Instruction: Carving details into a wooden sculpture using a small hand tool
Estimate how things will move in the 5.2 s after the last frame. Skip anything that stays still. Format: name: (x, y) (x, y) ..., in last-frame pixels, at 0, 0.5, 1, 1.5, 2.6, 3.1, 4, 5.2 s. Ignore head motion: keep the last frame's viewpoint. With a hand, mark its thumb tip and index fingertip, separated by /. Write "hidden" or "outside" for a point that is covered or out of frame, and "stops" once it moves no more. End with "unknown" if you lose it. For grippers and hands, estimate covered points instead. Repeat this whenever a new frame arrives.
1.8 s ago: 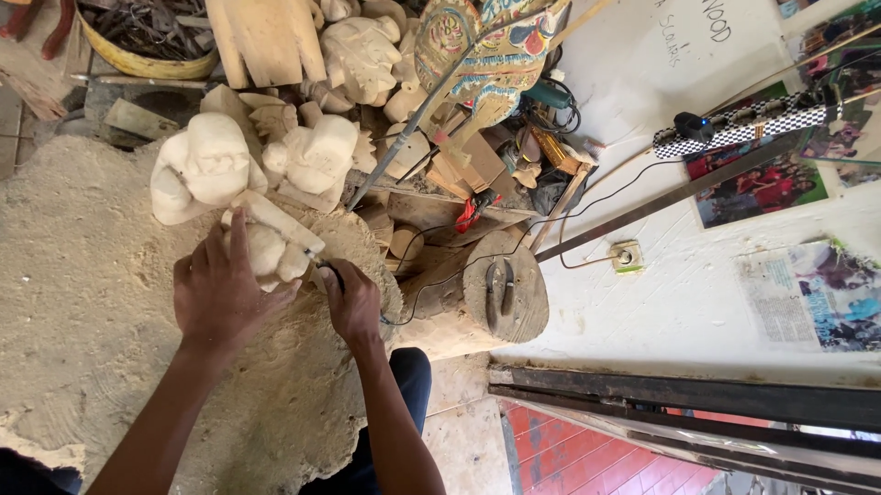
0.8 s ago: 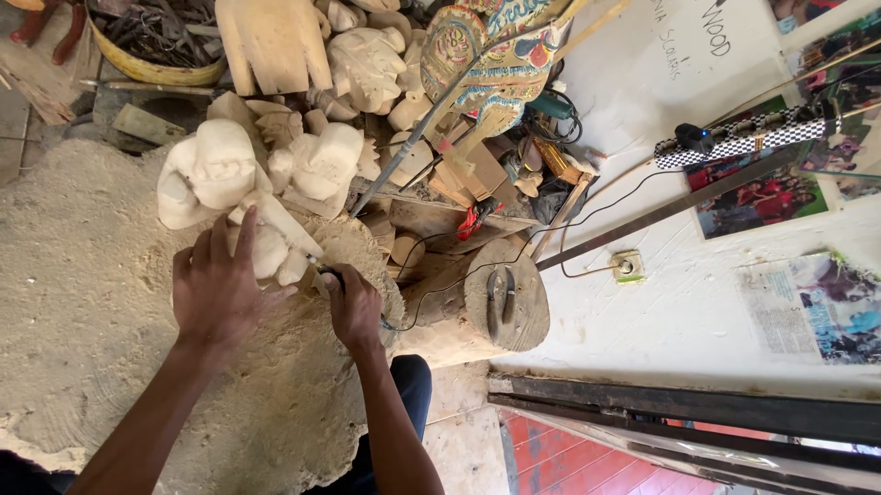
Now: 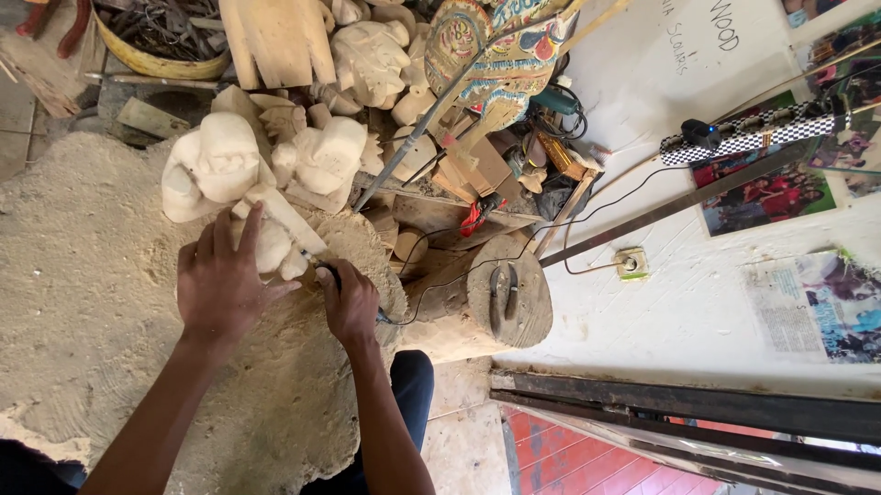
left hand: (292, 274)/(258, 204) (291, 276)/(259, 204) (295, 276)/(257, 203) (283, 263)/(260, 201) (257, 260)/(261, 200) (268, 261)/(260, 201) (293, 275)/(259, 203) (301, 282)/(256, 205)

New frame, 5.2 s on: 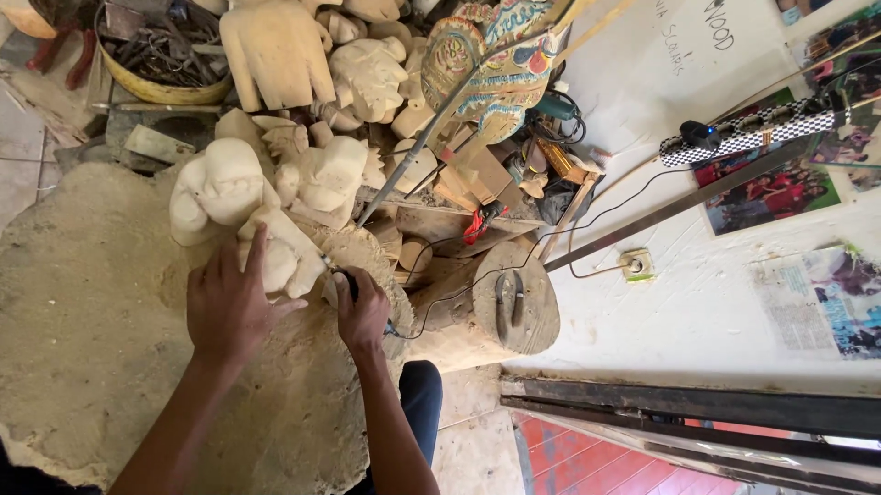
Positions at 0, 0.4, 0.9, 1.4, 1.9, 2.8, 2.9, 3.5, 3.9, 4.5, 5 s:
black corded rotary carving tool: (348, 281) (341, 287) (336, 298) (340, 294) (345, 290) (330, 286) stops
left hand: (308, 300)/(261, 226) (297, 285)/(263, 224) (306, 302)/(263, 222) (305, 302)/(262, 223) (303, 300)/(253, 222) (297, 302)/(272, 215) (294, 301)/(272, 212) (293, 303)/(271, 215) (290, 303)/(271, 213) (290, 301)/(270, 213) (287, 293)/(272, 214)
right hand: (338, 273)/(341, 273) (329, 280)/(332, 277) (318, 292)/(324, 288) (327, 289)/(328, 288) (333, 284)/(335, 280) (313, 285)/(325, 279) stops

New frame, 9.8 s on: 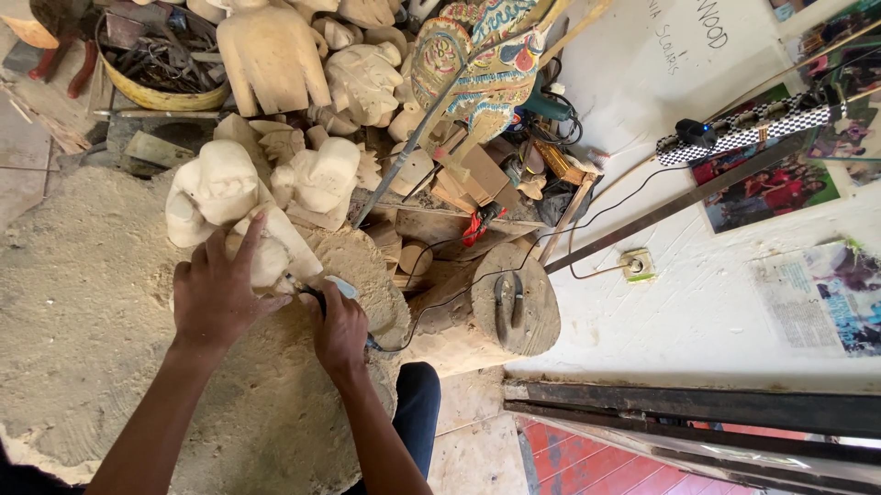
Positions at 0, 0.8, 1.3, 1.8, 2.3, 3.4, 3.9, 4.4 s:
left hand: (289, 294)/(260, 212) (291, 298)/(256, 213) (292, 298)/(260, 212) (292, 299)/(262, 215) (289, 301)/(261, 215) (248, 292)/(230, 216) (275, 301)/(260, 229) (275, 304)/(267, 229)
right hand: (301, 295)/(313, 285) (301, 297)/(313, 289) (298, 301)/(312, 294) (299, 300)/(309, 294) (298, 295)/(310, 289) (307, 297)/(321, 289) (311, 285)/(321, 279) (316, 283)/(321, 276)

